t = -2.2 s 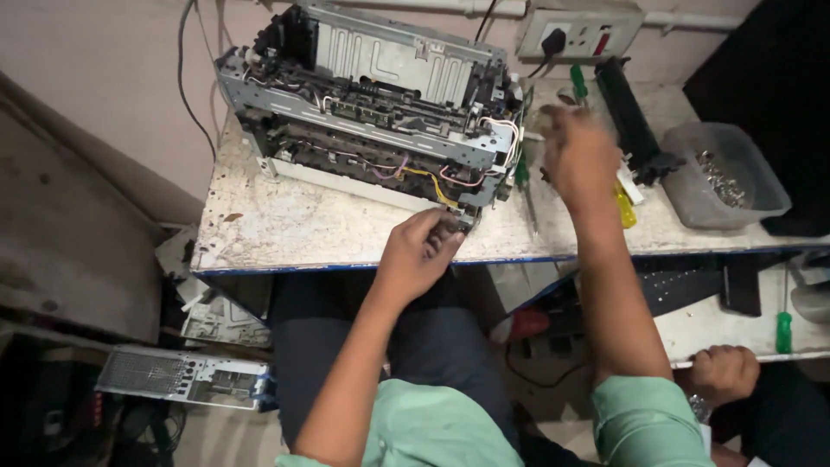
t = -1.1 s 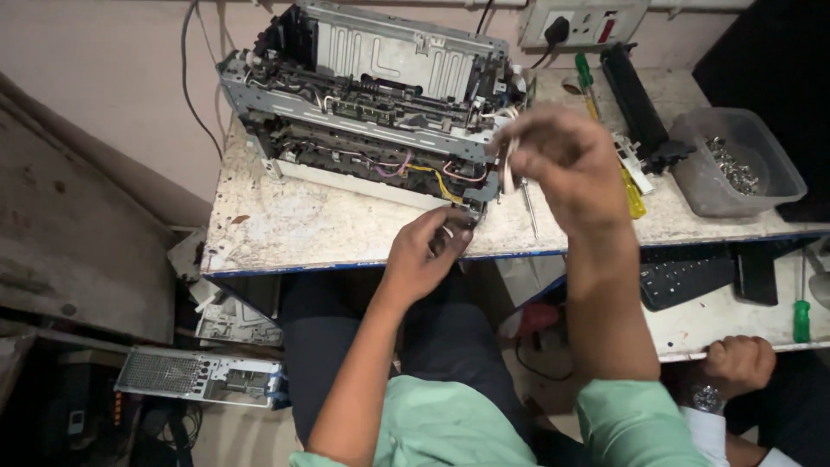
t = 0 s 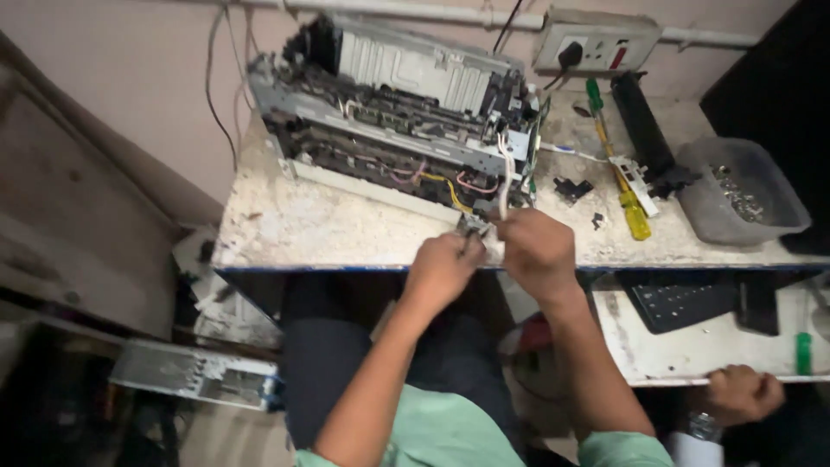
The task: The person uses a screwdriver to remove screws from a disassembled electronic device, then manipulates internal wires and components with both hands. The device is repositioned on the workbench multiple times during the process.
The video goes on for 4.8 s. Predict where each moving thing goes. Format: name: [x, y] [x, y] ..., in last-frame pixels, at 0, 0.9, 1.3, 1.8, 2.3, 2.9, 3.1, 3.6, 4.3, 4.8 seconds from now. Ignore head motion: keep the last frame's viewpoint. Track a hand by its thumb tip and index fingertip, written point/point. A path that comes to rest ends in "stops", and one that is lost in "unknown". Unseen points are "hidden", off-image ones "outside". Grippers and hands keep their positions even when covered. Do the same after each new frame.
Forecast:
white wire bundle with connector: [507, 171] [548, 137] [570, 98] [572, 95] [554, 119] [555, 149] [541, 159] [550, 138] [575, 118] [557, 129]
left hand: [487, 240]/[475, 258] [455, 200]/[446, 229] [455, 198]/[448, 222] [454, 198]/[448, 220] [454, 200]/[445, 221] [454, 199]/[447, 219] [456, 201]/[448, 221] [453, 203]/[443, 222] stops
right hand: [505, 226]/[505, 232] [562, 158]/[571, 141] [572, 113]/[576, 98] [573, 109]/[579, 96] [570, 120]/[576, 110] [569, 157]/[576, 145] [552, 176]/[561, 161] [537, 178]/[541, 156] [544, 140]/[570, 133] [526, 147]/[550, 147]

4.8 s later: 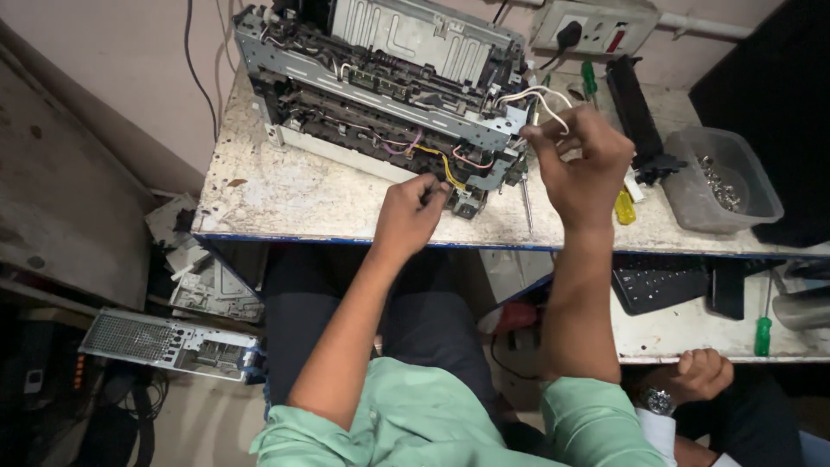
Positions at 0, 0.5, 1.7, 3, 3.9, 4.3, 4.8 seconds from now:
white wire bundle with connector: [558, 109] [541, 125] [524, 108] [536, 117] [531, 118] [527, 114] [529, 123]
left hand: [447, 186]/[437, 198] [447, 187]/[435, 201] [445, 186]/[432, 202] [459, 203]/[444, 206] [460, 203]/[448, 207] [467, 219]/[463, 190] [474, 224]/[475, 180]
right hand: [525, 127]/[550, 128] [540, 146]/[556, 116] [523, 127]/[531, 116] [538, 129]/[575, 101] [524, 133]/[548, 132] [519, 152]/[519, 144] [513, 167]/[514, 147]

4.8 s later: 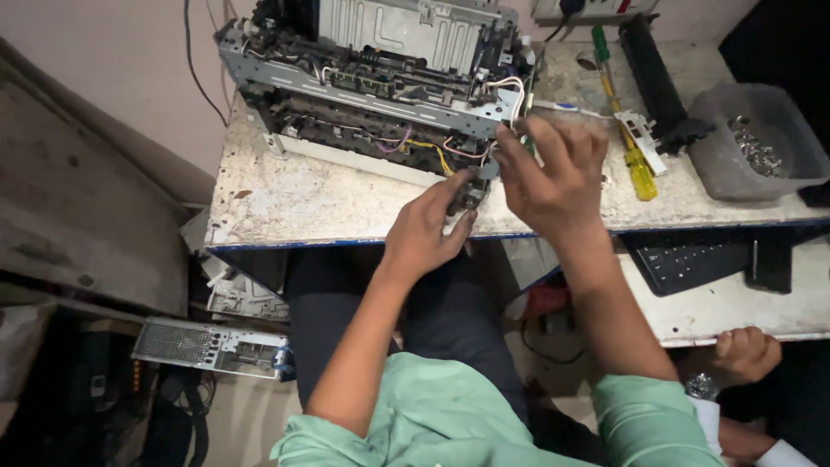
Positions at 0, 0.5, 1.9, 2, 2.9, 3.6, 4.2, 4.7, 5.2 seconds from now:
short green-handled screwdriver: [526, 179] [526, 179] [526, 179] [526, 179] [526, 179] [526, 179] [559, 212] [548, 206] [548, 187]
left hand: [472, 214]/[468, 168] [470, 217]/[462, 170] [470, 212]/[455, 166] [470, 212]/[457, 167] [474, 212]/[459, 167] [482, 207]/[468, 164] [478, 208]/[478, 164] [476, 210]/[489, 161] [476, 197]/[469, 174]
right hand: [503, 151]/[501, 130] [514, 120]/[543, 90] [508, 131]/[525, 116] [511, 132]/[520, 122] [525, 196]/[523, 191] [577, 170]/[558, 164] [541, 221]/[536, 201] [531, 219]/[529, 199] [543, 201]/[527, 183]

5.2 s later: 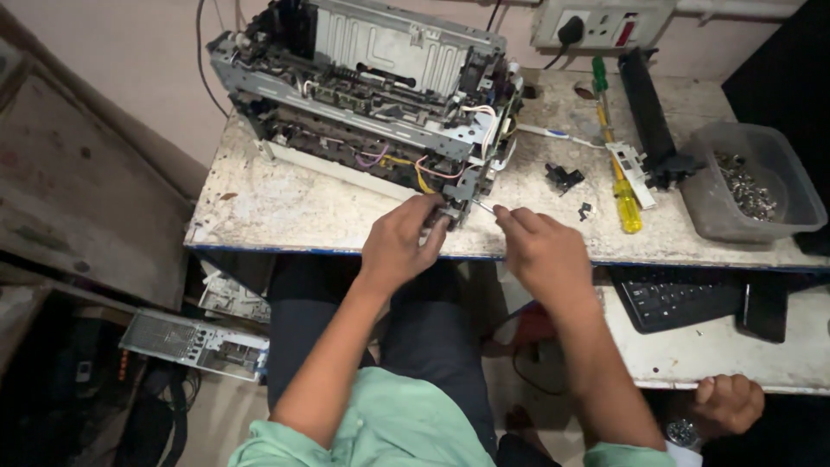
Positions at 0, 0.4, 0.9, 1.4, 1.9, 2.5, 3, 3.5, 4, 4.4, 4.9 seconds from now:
white wire bundle with connector: [490, 130] [490, 130] [490, 130] [490, 130] [490, 130] [475, 153] [479, 149] [486, 139] [485, 140] [479, 138] [476, 143]
short green-handled screwdriver: [506, 218] [514, 216] [512, 220] [505, 218] [497, 223] [494, 244] [529, 208] [530, 195] stops
left hand: [444, 221]/[438, 198] [449, 222]/[443, 202] [443, 222]/[443, 208] [448, 227]/[444, 209] [454, 221]/[445, 208] [466, 232]/[462, 226] [457, 232]/[453, 219] [451, 225]/[450, 212] [429, 235]/[449, 208] [435, 228]/[450, 212] [455, 228]/[451, 226]
right hand: [511, 231]/[495, 211] [517, 217]/[507, 213] [513, 221]/[506, 211] [512, 220]/[503, 211] [486, 228]/[498, 226] [475, 246]/[485, 244] [531, 216]/[515, 202] [466, 229]/[467, 217] [467, 221]/[469, 216] [465, 216]/[464, 210] [498, 194]/[500, 181]

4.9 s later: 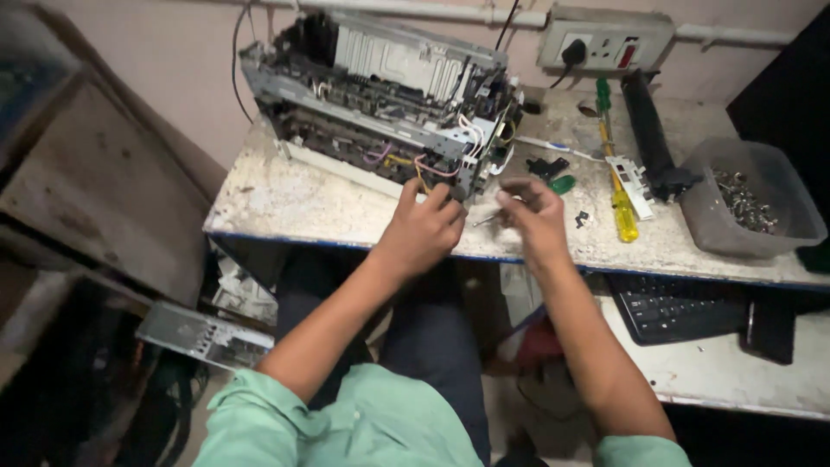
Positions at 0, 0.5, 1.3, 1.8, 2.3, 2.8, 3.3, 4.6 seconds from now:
white wire bundle with connector: [476, 143] [475, 141] [480, 142] [480, 140] [479, 140] [478, 143] [480, 144] [492, 146]
left hand: [455, 223]/[451, 222] [460, 216]/[454, 209] [456, 206]/[441, 205] [461, 202]/[446, 202] [460, 203]/[444, 203] [460, 203]/[443, 214] [459, 207]/[444, 217] [472, 204]/[455, 216]
right hand: [498, 194]/[501, 182] [473, 224]/[471, 209] [471, 231]/[466, 207] [475, 221]/[475, 212] [474, 223]/[474, 214] [474, 223]/[475, 213] [473, 223]/[475, 212] [484, 218]/[499, 190]

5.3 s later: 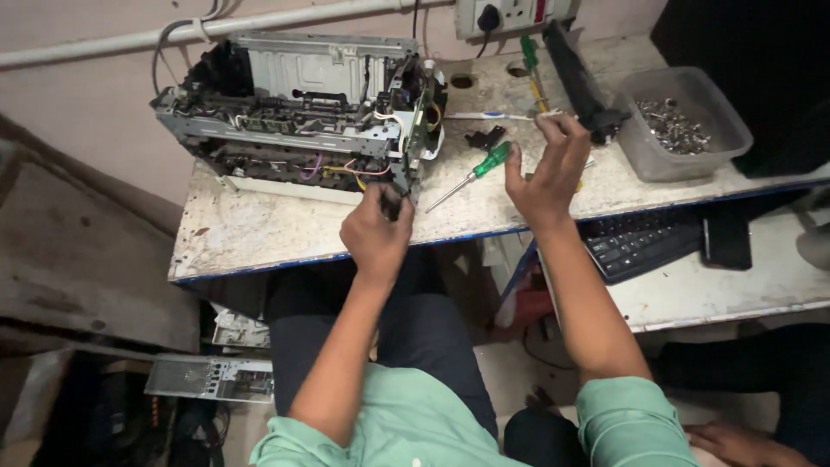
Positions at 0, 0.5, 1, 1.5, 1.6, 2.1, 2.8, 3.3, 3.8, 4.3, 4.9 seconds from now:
disassembled printer chassis: [303, 125] [303, 125] [303, 125] [303, 125] [303, 125] [303, 125] [303, 125] [303, 125] [306, 134] [314, 162] [290, 162]
white wire bundle with connector: [401, 132] [406, 123] [406, 123] [406, 123] [406, 123] [406, 123] [403, 125] [397, 122] [420, 116] [435, 151] [412, 109]
left hand: [408, 197]/[393, 198] [410, 192]/[379, 162] [413, 197]/[398, 112] [412, 192]/[395, 109] [406, 193]/[395, 110] [409, 191]/[395, 111] [402, 188]/[394, 110] [338, 121]/[302, 66] [351, 128]/[298, 112] [364, 187]/[296, 155] [335, 136]/[274, 90]
right hand: [515, 145]/[540, 117] [470, 177]/[478, 169] [437, 210]/[448, 202] [434, 210]/[445, 203] [431, 212]/[442, 204] [428, 212]/[436, 199] [417, 201]/[422, 180] [404, 182]/[416, 176] [428, 176]/[435, 170] [443, 213]/[450, 216] [446, 203]/[450, 196]

